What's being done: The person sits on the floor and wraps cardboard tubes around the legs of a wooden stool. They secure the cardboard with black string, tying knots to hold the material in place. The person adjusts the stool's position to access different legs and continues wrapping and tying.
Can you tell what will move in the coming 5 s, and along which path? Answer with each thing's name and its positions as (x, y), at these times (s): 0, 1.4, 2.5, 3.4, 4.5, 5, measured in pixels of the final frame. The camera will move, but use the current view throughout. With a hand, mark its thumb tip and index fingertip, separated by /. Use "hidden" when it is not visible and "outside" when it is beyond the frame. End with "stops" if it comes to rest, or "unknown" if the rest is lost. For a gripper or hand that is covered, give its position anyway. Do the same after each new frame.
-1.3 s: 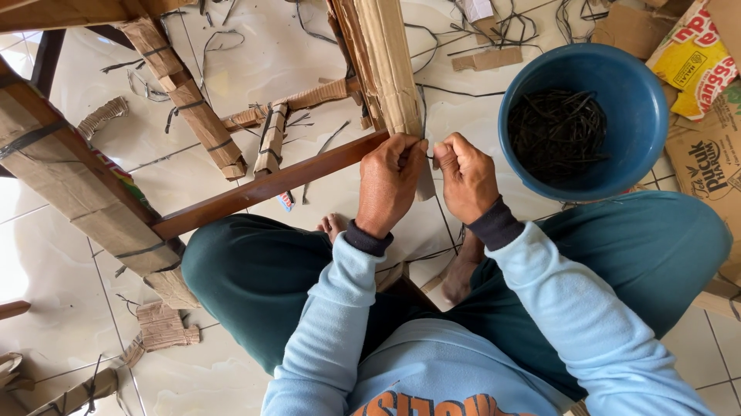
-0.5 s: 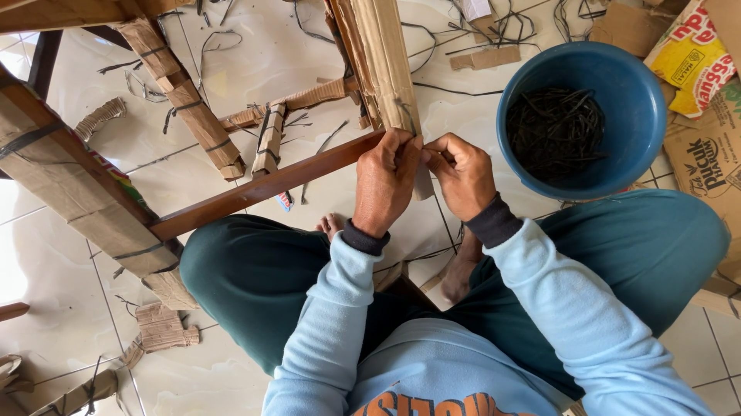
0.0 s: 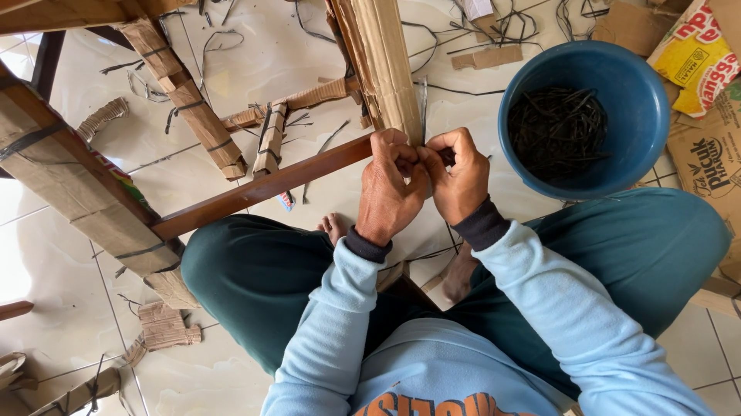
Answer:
long brown cardboard wrap: (393, 75) (393, 75) (393, 75) (393, 75) (393, 75) (359, 81)
black string: (419, 151) (413, 143) (415, 154) (415, 152) (396, 178) (396, 178)
left hand: (418, 170)/(405, 141) (416, 167)/(406, 144) (403, 155)/(408, 153) (412, 159)/(410, 163) (383, 125)/(381, 120) (347, 42)/(350, 36)
right hand: (424, 145)/(431, 147) (429, 143)/(419, 140) (422, 154)/(417, 160) (420, 151)/(419, 153) (424, 95)/(428, 73) (356, 63)/(357, 43)

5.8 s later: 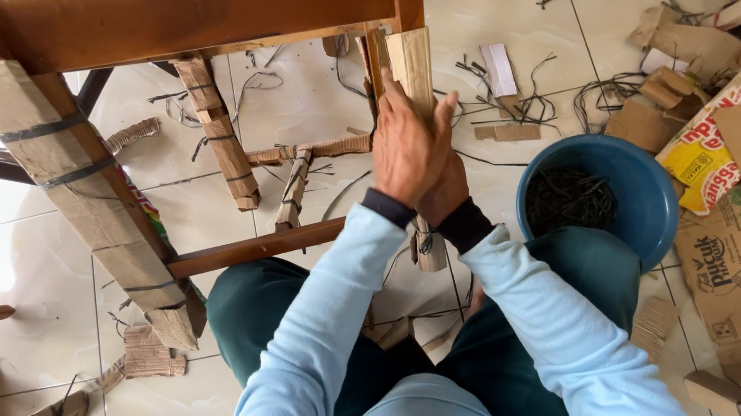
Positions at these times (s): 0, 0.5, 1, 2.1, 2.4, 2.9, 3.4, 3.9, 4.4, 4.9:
long brown cardboard wrap: (420, 144) (425, 146) (429, 136) (423, 123) (420, 119) (421, 137) (418, 124) (427, 116) (418, 144) (419, 152)
black string: hidden hidden hidden hidden hidden hidden hidden (607, 152) (662, 143) (446, 130)
left hand: (450, 97)/(381, 71) (448, 94)/(413, 98) (421, 98)/(418, 86) (407, 100)/(408, 82) (404, 100)/(403, 83) (404, 111)/(398, 95) (402, 106)/(400, 88) (412, 95)/(421, 96) (409, 110)/(414, 107) (407, 112)/(365, 108)
right hand: (399, 148)/(420, 105) (410, 155)/(427, 104) (420, 154)/(433, 98) (567, 178)/(568, 170) (553, 183)/(560, 175) (576, 170)/(574, 166) (552, 186)/(556, 183) (603, 149)/(604, 149) (690, 80)/(685, 88) (419, 107)/(412, 110)

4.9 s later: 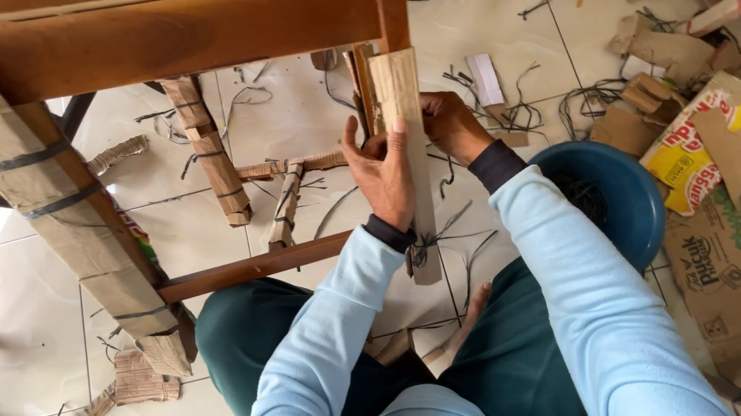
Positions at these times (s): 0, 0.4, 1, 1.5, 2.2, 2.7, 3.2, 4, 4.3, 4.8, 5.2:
black string: (438, 139) (433, 126) (433, 104) (439, 80) (425, 91) (429, 93) (431, 102) (416, 105) (408, 107) (428, 117) (421, 113)
left hand: (399, 123)/(357, 120) (379, 119)/(392, 126) (365, 105)/(369, 129) (447, 81)/(434, 93) (428, 117)/(440, 102) (425, 91)/(420, 128) (426, 93)/(422, 112) (410, 85)/(402, 97) (393, 92)/(386, 63) (418, 145)/(422, 110) (421, 124)/(413, 131)
right hand: (410, 118)/(403, 120) (399, 122)/(393, 121) (440, 106)/(458, 123) (432, 100)/(434, 112) (446, 108)/(436, 78) (446, 82)/(445, 80) (452, 82)/(465, 93) (424, 104)/(426, 93) (452, 100)/(417, 97) (431, 108)/(433, 118) (427, 102)/(435, 112)

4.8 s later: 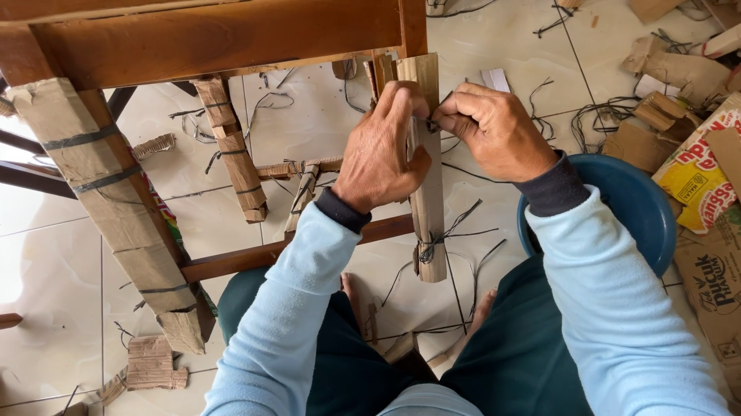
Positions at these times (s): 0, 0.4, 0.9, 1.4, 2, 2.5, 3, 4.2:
black string: (431, 122) (424, 119) (420, 112) (396, 114) (421, 113) (406, 100) (423, 92) (432, 110)
left hand: (421, 149)/(424, 116) (424, 129)/(417, 135) (370, 119)/(372, 139) (379, 97)/(379, 113) (375, 94)/(379, 116) (391, 84)/(409, 85) (416, 115)/(415, 86) (423, 119)/(426, 127)
right hand: (434, 114)/(435, 124) (430, 109)/(437, 118) (464, 82)/(468, 104) (421, 104)/(416, 130) (460, 54)/(464, 88) (410, 101)/(402, 91) (426, 85)/(430, 101) (436, 67)/(436, 64)

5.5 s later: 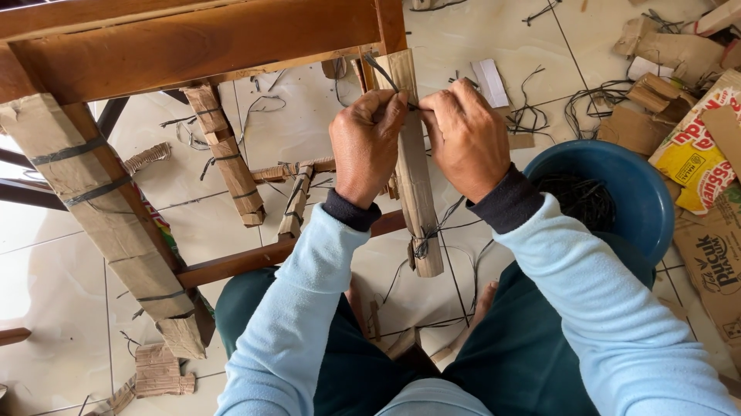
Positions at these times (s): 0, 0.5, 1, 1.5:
right hand: (423, 109)/(423, 109) (427, 85)/(432, 115) (413, 113)/(410, 111) (419, 99)/(427, 108)

